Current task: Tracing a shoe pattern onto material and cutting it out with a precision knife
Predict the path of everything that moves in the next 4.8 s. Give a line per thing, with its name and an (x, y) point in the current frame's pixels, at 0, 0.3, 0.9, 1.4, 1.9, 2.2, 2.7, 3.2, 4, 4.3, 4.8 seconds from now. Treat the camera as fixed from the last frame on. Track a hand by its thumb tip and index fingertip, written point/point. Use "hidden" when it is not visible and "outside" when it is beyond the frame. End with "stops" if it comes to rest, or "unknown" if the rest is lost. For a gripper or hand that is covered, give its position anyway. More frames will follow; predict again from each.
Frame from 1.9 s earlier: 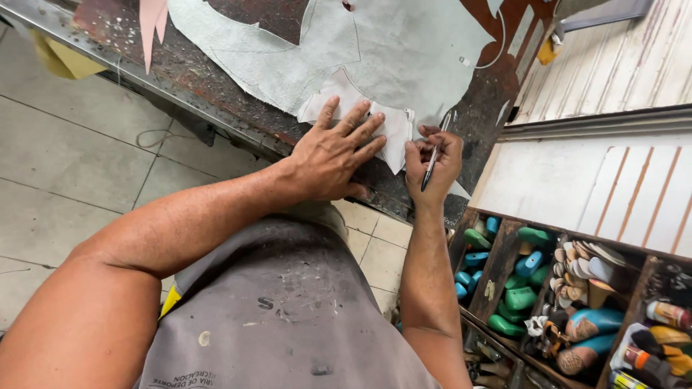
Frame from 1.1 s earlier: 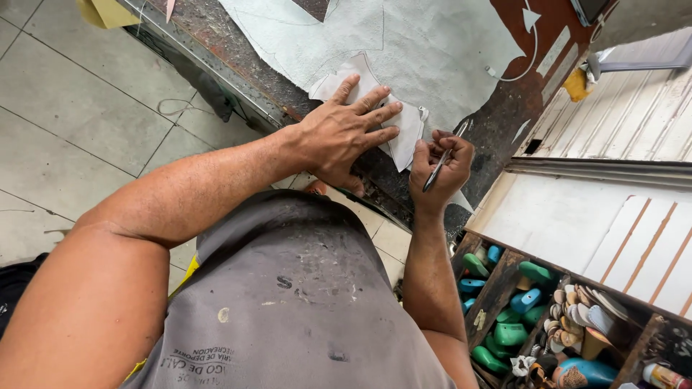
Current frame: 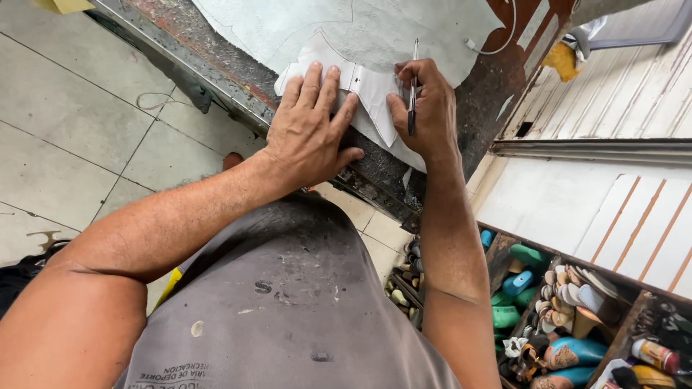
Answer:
black and clear ballpoint pen: (413, 90) (422, 92) (390, 92) (388, 92) (389, 93) (387, 97) (393, 108) (399, 104) (411, 111) (399, 135) (415, 147)
left hand: (364, 152)/(356, 91) (366, 159)/(364, 90) (350, 173)/(352, 104) (355, 166)/(345, 98) (357, 151)/(343, 83) (363, 104)/(340, 77) (359, 90)/(353, 61) (366, 100)/(356, 65) (367, 97)/(352, 71) (368, 96)/(358, 69) (375, 104)/(360, 73)
right hand: (393, 98)/(405, 80) (392, 94)/(414, 76) (356, 102)/(378, 84) (355, 97)/(378, 82) (355, 101)/(378, 85) (356, 101)/(374, 91) (369, 114)/(380, 100) (370, 115)/(386, 96) (380, 119)/(396, 102) (376, 136)/(386, 126) (393, 147)/(404, 139)

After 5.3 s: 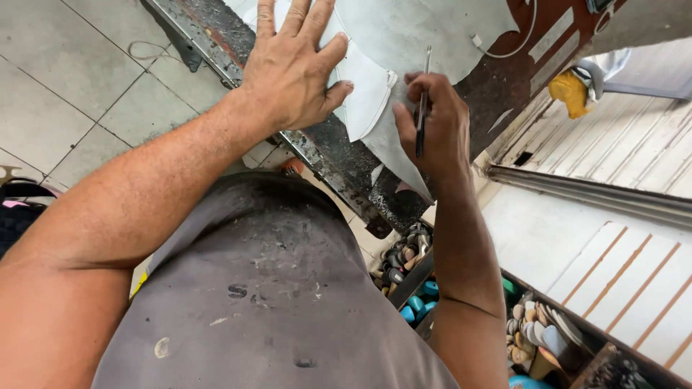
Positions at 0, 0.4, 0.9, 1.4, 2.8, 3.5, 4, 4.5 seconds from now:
black and clear ballpoint pen: (423, 103) (426, 80) (422, 96) (427, 91) (435, 95) (408, 109) (418, 111) (417, 109)
white paper shoe pattern: (330, 65) (329, 63) (329, 60) (335, 63) (349, 69) (338, 68) stops
left hand: (352, 86)/(339, 41) (352, 87)/(338, 44) (350, 87)/(339, 39) (357, 86)/(339, 41) (374, 84)/(365, 28) (376, 108)/(362, 26) (373, 114)/(360, 26) (374, 114)/(362, 26)
right hand: (398, 104)/(413, 93) (388, 85)/(419, 62) (382, 98)/(415, 79) (391, 94)/(418, 78) (405, 96)/(426, 84) (374, 126)/(395, 109) (373, 130)/(408, 104) (376, 128)/(407, 103)

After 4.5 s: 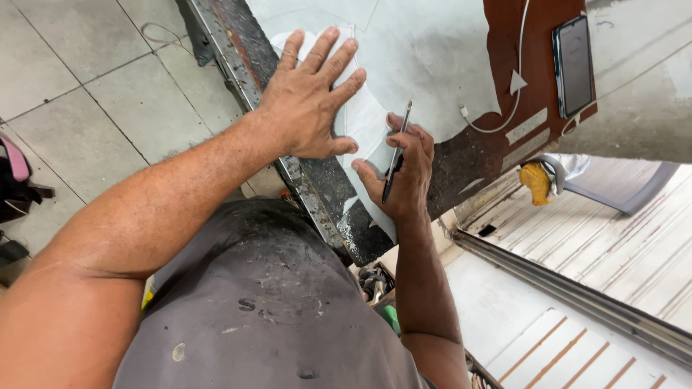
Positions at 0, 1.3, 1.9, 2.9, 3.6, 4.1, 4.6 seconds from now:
black and clear ballpoint pen: (397, 152) (411, 152) (412, 151) (390, 155) (400, 152) (406, 151) (411, 148)
right hand: (356, 160)/(389, 145) (378, 144)/(407, 137) (378, 145)/(408, 138) (357, 159)/(383, 149) (368, 161)/(393, 145) (378, 158)/(397, 143) (392, 152)/(403, 140)

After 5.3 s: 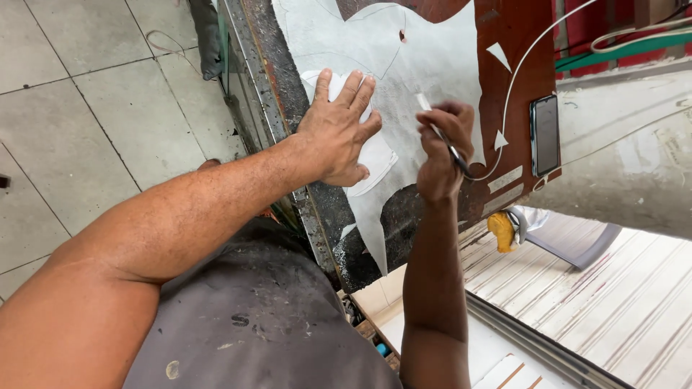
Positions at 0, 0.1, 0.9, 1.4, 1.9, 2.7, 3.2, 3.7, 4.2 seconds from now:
black and clear ballpoint pen: (446, 140) (431, 119) (419, 91) (416, 88) (405, 86) (386, 89) (385, 93) (381, 86) (373, 85)
right hand: (425, 130)/(419, 120) (413, 112)/(403, 105) (395, 78)/(401, 79) (391, 77)/(398, 77) (380, 75)/(388, 75) (363, 81)/(365, 80) (362, 86)/(364, 86) (359, 81)/(358, 78) (350, 79)/(350, 77)

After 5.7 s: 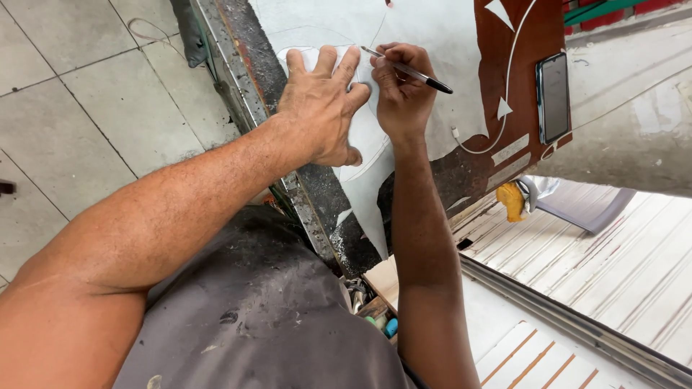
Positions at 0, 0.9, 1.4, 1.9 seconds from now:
black and clear ballpoint pen: (408, 70) (412, 100) (413, 113) (420, 125)
right hand: (378, 60)/(388, 58) (385, 91)/(390, 94) (385, 105)/(393, 108) (392, 117)/(398, 120)

